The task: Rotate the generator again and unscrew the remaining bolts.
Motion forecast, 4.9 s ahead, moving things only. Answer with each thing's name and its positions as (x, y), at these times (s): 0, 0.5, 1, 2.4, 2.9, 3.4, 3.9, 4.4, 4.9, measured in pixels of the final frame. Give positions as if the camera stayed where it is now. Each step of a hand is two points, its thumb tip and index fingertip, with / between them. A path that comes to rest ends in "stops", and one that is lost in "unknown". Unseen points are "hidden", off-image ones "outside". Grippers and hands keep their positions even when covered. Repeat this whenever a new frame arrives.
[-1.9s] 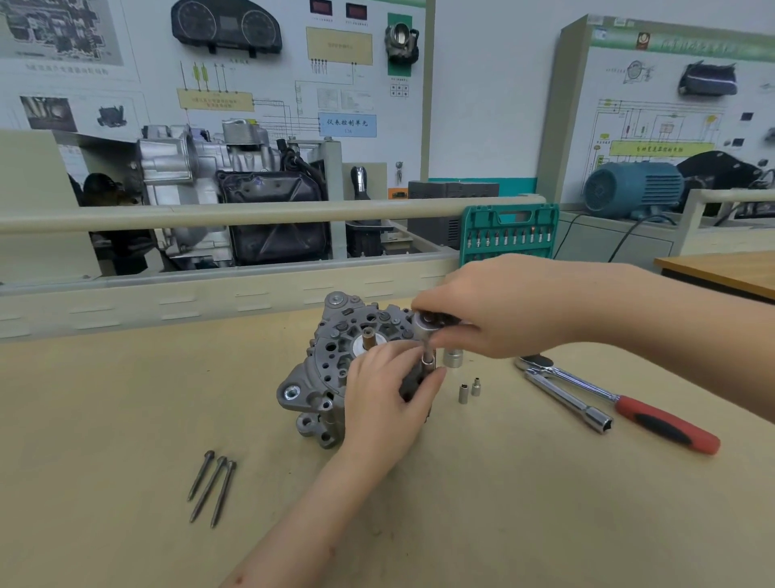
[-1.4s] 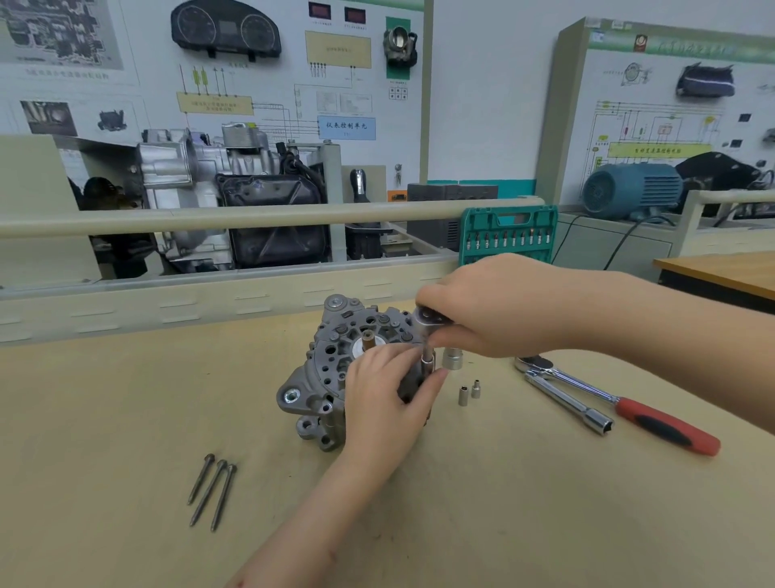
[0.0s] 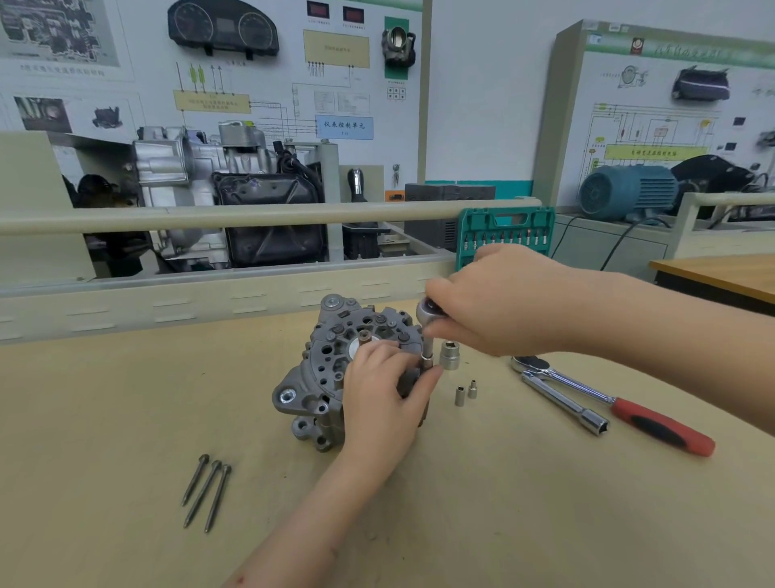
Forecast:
green-handled ratchet wrench: (434, 310) (427, 319) (432, 320) (538, 368) (442, 315) (436, 318) (429, 316) (430, 314) (434, 319)
right hand: (410, 327)/(447, 308) (414, 330)/(421, 316) (421, 333)/(429, 322) (408, 343)/(452, 313) (416, 337)/(449, 308) (414, 336)/(428, 310) (414, 328)/(418, 306) (419, 322)/(413, 305) (417, 328)/(434, 314)

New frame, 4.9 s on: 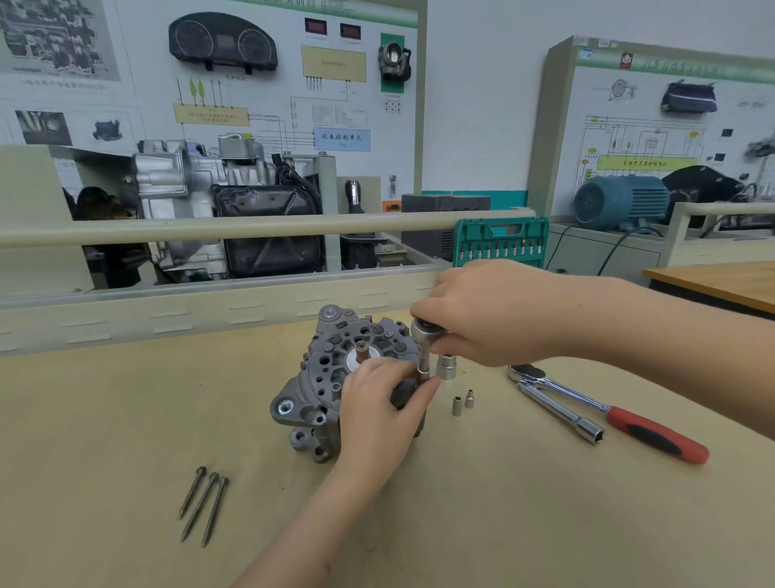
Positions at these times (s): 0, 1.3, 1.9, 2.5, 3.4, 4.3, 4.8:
green-handled ratchet wrench: (430, 329) (436, 328) (436, 327) (441, 328) (436, 322) (522, 378) (523, 383)
right hand: (413, 338)/(430, 324) (408, 350)/(431, 322) (410, 352)/(437, 319) (405, 353)/(445, 319) (412, 339)/(432, 326) (413, 363)/(446, 326) (416, 367)/(441, 333)

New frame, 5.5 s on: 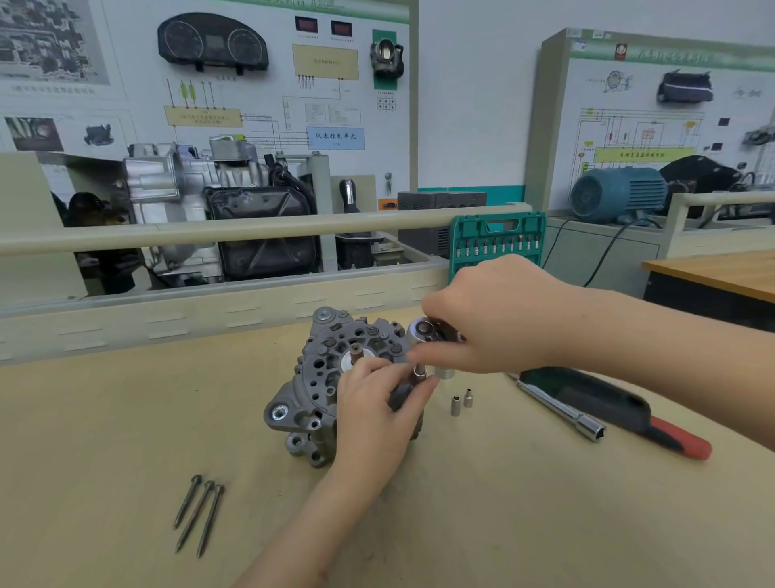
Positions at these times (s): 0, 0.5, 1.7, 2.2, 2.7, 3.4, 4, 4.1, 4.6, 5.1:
green-handled ratchet wrench: (523, 375) (514, 382) (427, 325) (424, 326) (427, 326) (435, 323) (424, 330) (428, 327) (424, 332) (428, 326)
left hand: (436, 377)/(418, 393) (432, 378)/(416, 391) (435, 378)/(414, 389) (436, 376)/(422, 389) (438, 377)/(420, 388) (432, 379)/(427, 374) (435, 380)/(424, 382) (432, 381)/(422, 385) (433, 381)/(415, 396) (430, 383)/(418, 392)
right hand: (402, 353)/(458, 326) (395, 350)/(462, 326) (403, 337)/(425, 321) (402, 339)/(436, 325) (402, 341)/(433, 321) (415, 340)/(432, 329) (407, 349)/(417, 334) (401, 350)/(430, 324) (407, 345)/(421, 334) (412, 339)/(427, 329)

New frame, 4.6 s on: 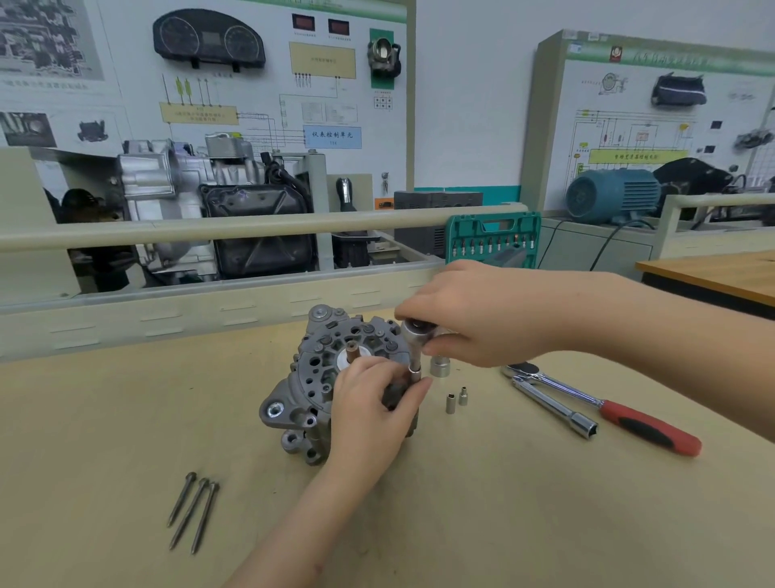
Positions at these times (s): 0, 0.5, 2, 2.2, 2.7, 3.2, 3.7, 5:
green-handled ratchet wrench: (421, 329) (425, 323) (511, 364) (423, 321) (422, 321) (459, 283) (433, 271) (431, 279)
left hand: (429, 377)/(412, 393) (427, 380)/(415, 389) (426, 375)/(417, 384) (427, 375)/(412, 390) (432, 374)/(414, 385) (421, 373)/(417, 375) (419, 365)/(404, 387) (427, 380)/(414, 389)
right hand: (404, 342)/(418, 331) (409, 336)/(424, 326) (391, 339)/(442, 313) (399, 330)/(416, 319) (387, 331)/(416, 316) (397, 323)/(410, 305) (409, 271)/(383, 260) (418, 301)/(394, 302)

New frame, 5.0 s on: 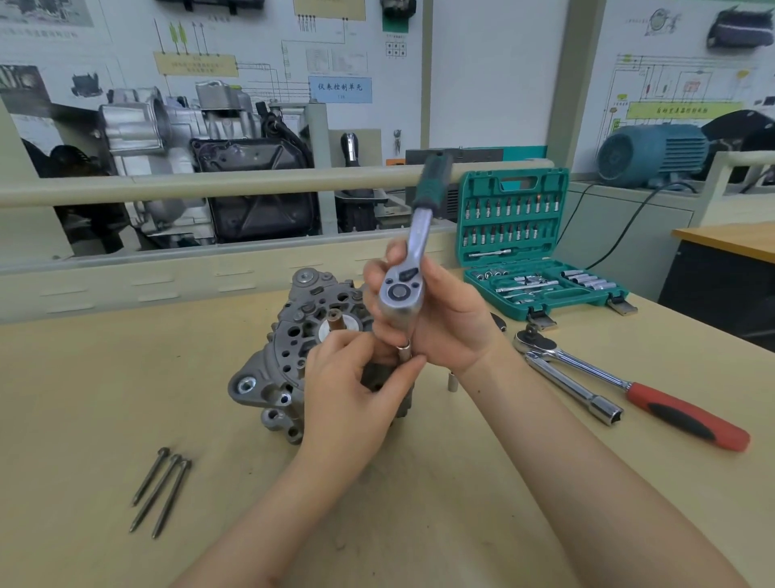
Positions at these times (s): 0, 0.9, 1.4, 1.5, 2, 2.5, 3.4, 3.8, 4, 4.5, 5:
green-handled ratchet wrench: (419, 230) (422, 229) (399, 230) (396, 228) (407, 225) (421, 228) (426, 223) (419, 218) (416, 225) (376, 228) (440, 245)
left hand: (419, 357)/(402, 367) (427, 344)/(420, 339) (426, 349)/(419, 348) (424, 348)/(411, 349) (429, 346)/(421, 354) (430, 347)/(429, 341) (427, 346)/(396, 355) (432, 344)/(399, 356) (431, 347)/(402, 357) (414, 338)/(402, 359) (423, 344)/(396, 367)
right hand: (401, 259)/(373, 261) (412, 227)/(373, 234) (410, 234)/(369, 239) (401, 231)/(372, 242) (414, 231)/(385, 242) (425, 227)/(395, 234) (413, 218)/(387, 234) (399, 210)/(386, 237) (407, 208)/(377, 235) (382, 258)/(365, 201) (364, 283)/(392, 252)

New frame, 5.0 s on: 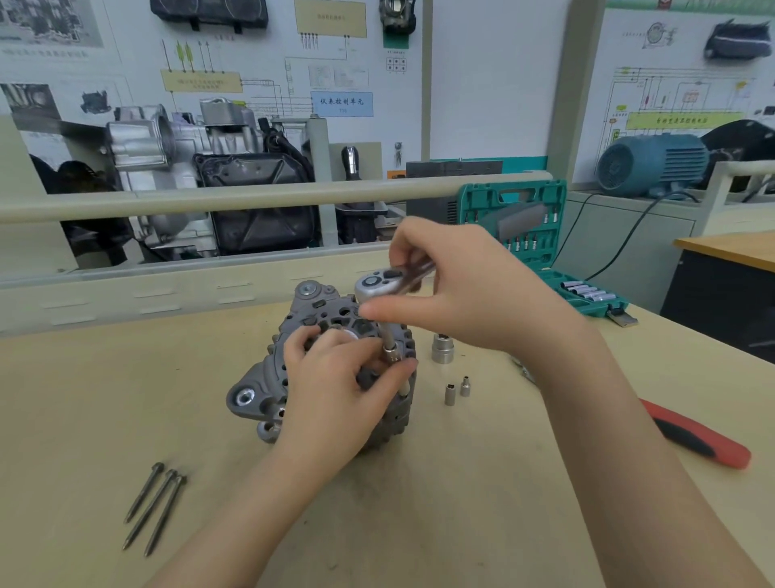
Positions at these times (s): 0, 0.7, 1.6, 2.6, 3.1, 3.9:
green-handled ratchet wrench: (430, 264) (448, 284) (428, 287) (423, 295) (515, 317) (400, 295)
left hand: (416, 361)/(389, 384) (422, 368)/(397, 377) (421, 362)/(399, 385) (419, 364)/(401, 370) (418, 367)/(399, 366) (416, 358)/(401, 364)
right hand: (354, 302)/(383, 270) (375, 320)/(366, 286) (388, 319)/(385, 299) (390, 327)/(413, 305) (374, 334)/(412, 293) (383, 316)/(367, 289)

